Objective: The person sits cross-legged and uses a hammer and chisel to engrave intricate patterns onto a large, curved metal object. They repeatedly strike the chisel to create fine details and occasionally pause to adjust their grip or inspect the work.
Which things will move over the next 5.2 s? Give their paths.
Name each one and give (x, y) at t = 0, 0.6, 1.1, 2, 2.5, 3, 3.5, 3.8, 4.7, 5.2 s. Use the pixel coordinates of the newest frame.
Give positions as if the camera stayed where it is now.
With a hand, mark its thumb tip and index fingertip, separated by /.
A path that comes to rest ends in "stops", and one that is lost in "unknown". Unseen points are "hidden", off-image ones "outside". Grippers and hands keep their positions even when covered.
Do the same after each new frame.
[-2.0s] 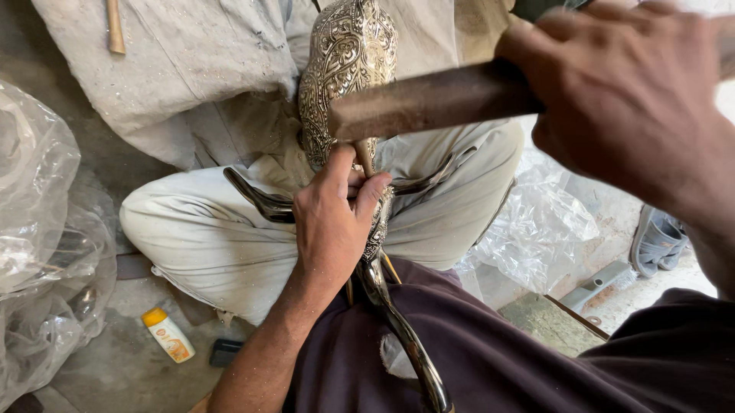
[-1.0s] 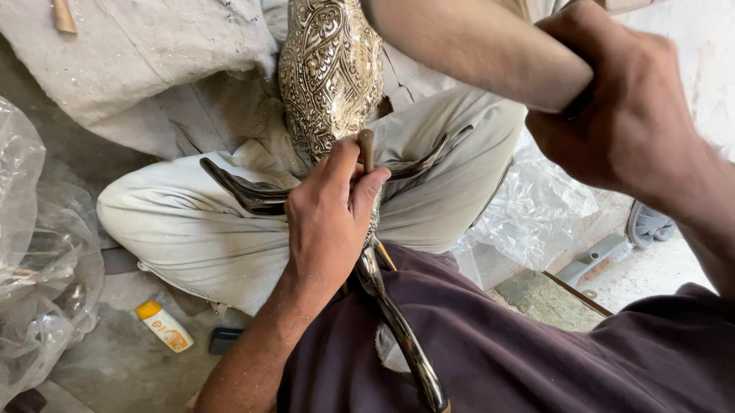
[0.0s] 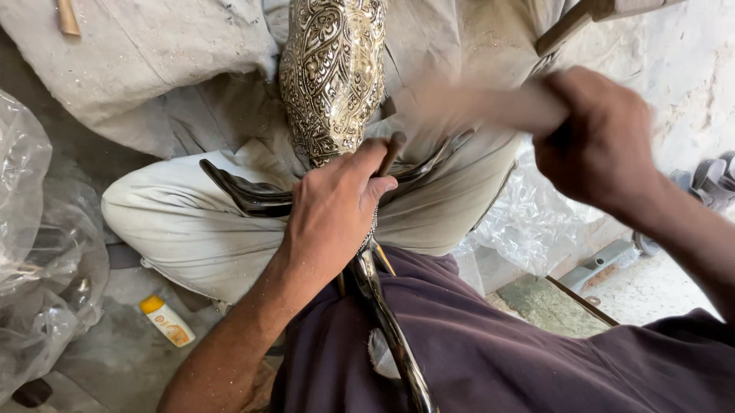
wooden mallet stick: (505, 108) (538, 91) (511, 137) (491, 156) (531, 137) (506, 163) (485, 184) (467, 197) (467, 204) (494, 187)
small engraving chisel: (389, 156) (398, 156) (408, 158) (420, 163) (427, 167) (428, 173) (431, 175) (417, 184) (414, 188) (422, 192)
engraved brass elephant statue: (333, 138) (331, 135) (333, 139) (348, 129) (358, 127) (360, 126) (371, 122) stops
left hand: (397, 183)/(383, 154) (401, 188)/(388, 155) (406, 186)/(397, 158) (410, 184)/(410, 165) (412, 188)/(415, 163) (412, 195)/(417, 167) (415, 195)/(427, 166) (408, 197)/(424, 171) (411, 206)/(423, 176) (401, 210)/(422, 179)
right hand: (538, 117)/(539, 85) (539, 144)/(535, 118) (525, 169)/(531, 140) (510, 181)/(514, 154) (500, 189)/(511, 163) (495, 193)/(507, 165) (498, 197)/(506, 173) (501, 198)/(505, 168) (500, 199)/(502, 182) (501, 213)/(505, 187)

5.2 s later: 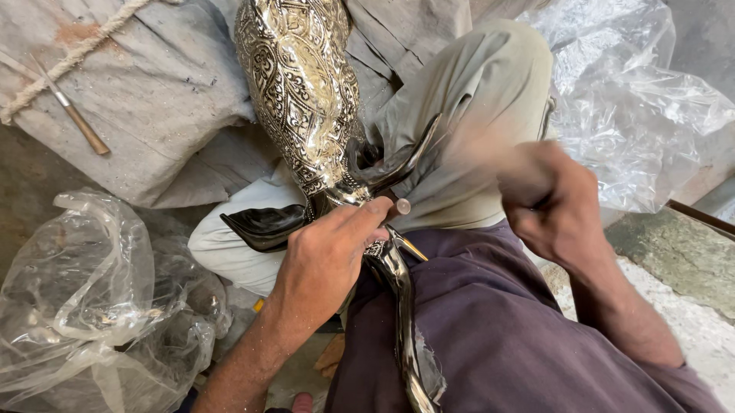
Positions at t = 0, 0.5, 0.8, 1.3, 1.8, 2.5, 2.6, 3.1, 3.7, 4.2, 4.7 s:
wooden mallet stick: (503, 163) (563, 155) (514, 194) (475, 198) (560, 111) (351, 80) (300, 158) (350, 25) (513, 58) (437, 137) (396, 183)
small engraving chisel: (394, 211) (391, 217) (391, 223) (306, 245) (221, 268) (277, 205) (282, 211) (243, 277) (267, 298) hidden hidden
engraved brass elephant statue: (317, 168) (319, 166) (323, 167) (321, 163) (307, 193) (308, 186) (313, 187) (295, 165) stops
flat sharpening stone: hidden hidden hidden hidden hidden (273, 301) (273, 301) (273, 301) (273, 301) (273, 301) (277, 280)
left hand: (377, 234)/(389, 200) (369, 235)/(385, 205) (369, 235)/(384, 206) (376, 236)/(382, 213) (256, 256)/(230, 248) (302, 223)/(274, 201) (306, 233)/(279, 207) (258, 285)/(242, 275) (266, 300)/(259, 287) (284, 290)/(265, 301) (297, 272)/(271, 275)
right hand: (518, 192)/(514, 164) (536, 197)/(532, 161) (535, 202)/(539, 165) (535, 195)/(526, 158) (530, 172)/(560, 142) (383, 164)/(383, 107) (385, 135)/(359, 110) (420, 126)/(423, 43) (500, 78)/(507, 62) (453, 192)/(479, 157) (418, 203)/(444, 173)

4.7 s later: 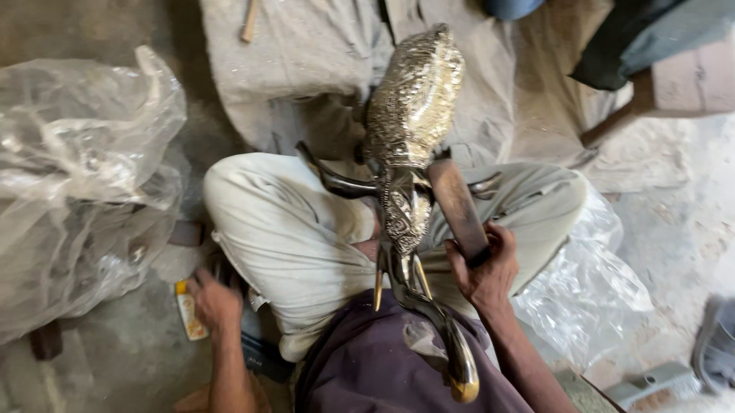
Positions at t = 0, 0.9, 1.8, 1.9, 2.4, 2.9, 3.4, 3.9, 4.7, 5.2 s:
wooden mallet stick: (459, 210) (467, 209) (429, 212) (426, 212) (448, 187) stops
small engraving chisel: hidden hidden hidden hidden (460, 240) (539, 245) (497, 217) (465, 239) (464, 228) (465, 214)
flat sharpening stone: (220, 273) (101, 348) (191, 267) (263, 233) (496, 198) (488, 192) (485, 201) (480, 193) (477, 179) (472, 190)
left hand: (231, 285)/(201, 272) (123, 339)/(89, 348) (225, 265)/(177, 254) (285, 259)/(227, 230) (474, 230)/(455, 181) (468, 222)/(459, 175) (462, 253)/(477, 175) (457, 235)/(483, 169) (458, 231)/(478, 160) (458, 239)/(477, 169)
right hand: (449, 243)/(493, 221) (454, 237)/(492, 222) (437, 252)/(473, 228) (437, 253)/(472, 228) (472, 260)/(515, 222) (543, 248)/(515, 232) (456, 222)/(477, 196) (470, 251)/(480, 233) (470, 244)/(476, 224) (471, 236)/(478, 219)

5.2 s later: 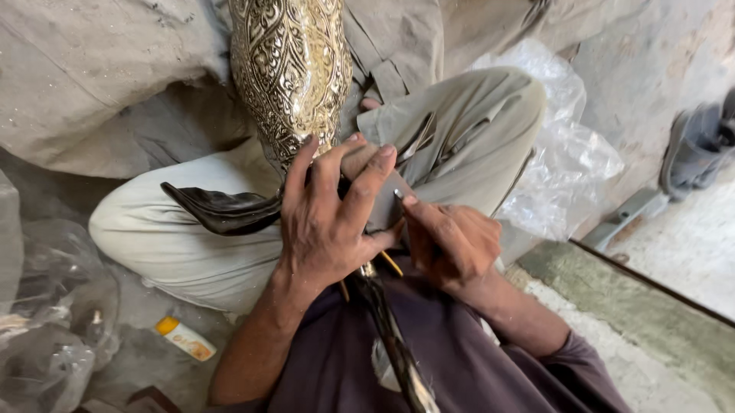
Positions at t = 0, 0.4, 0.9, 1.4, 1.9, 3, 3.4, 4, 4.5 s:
small engraving chisel: (402, 198) (418, 214) (408, 199) (414, 222) (412, 204) (420, 201) (417, 197) (418, 195) (424, 223)
flat sharpening stone: (387, 202) (394, 212) (390, 214) (393, 221) (393, 216) (396, 213) stops
left hand: (405, 225)/(390, 155) (410, 221)/(398, 160) (406, 232)/(396, 171) stops
right hand: (418, 219)/(417, 208) (427, 215)/(426, 210) (425, 220)/(423, 216) (422, 211)/(419, 210) (427, 217)/(423, 212) (429, 212)/(426, 211) (429, 215)/(426, 215) (433, 214)/(428, 215) (432, 209)/(428, 207)

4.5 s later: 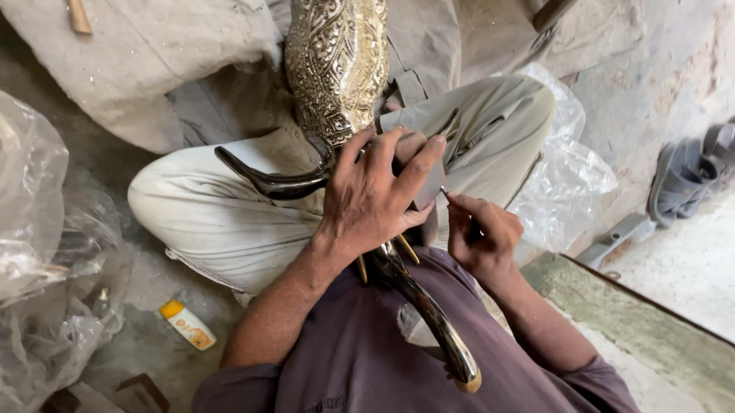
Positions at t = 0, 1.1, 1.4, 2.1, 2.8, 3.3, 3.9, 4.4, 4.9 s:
small engraving chisel: (448, 196) (445, 172) (440, 165) (455, 199) (443, 172) (439, 200) (442, 191) (444, 168) (444, 192)
right hand: (456, 185)/(454, 179) (456, 189)/(453, 185) (450, 179)/(448, 172) (453, 213)/(459, 190) (450, 189)/(448, 180) (444, 188)/(441, 180) (450, 185)/(447, 178) stops

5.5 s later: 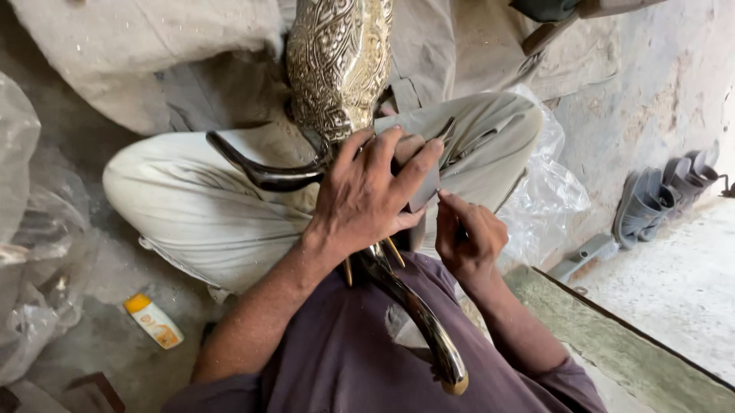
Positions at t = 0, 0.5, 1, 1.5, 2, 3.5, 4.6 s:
small engraving chisel: (441, 195) (441, 180) (440, 184) (443, 171) (441, 200) (440, 193) (440, 175)
right hand: (444, 187)/(444, 181) (445, 191)/(445, 185) (443, 190)/(442, 184) (443, 183)/(450, 165) (437, 213)/(447, 189) (443, 190)/(447, 179) (448, 194)/(449, 186)

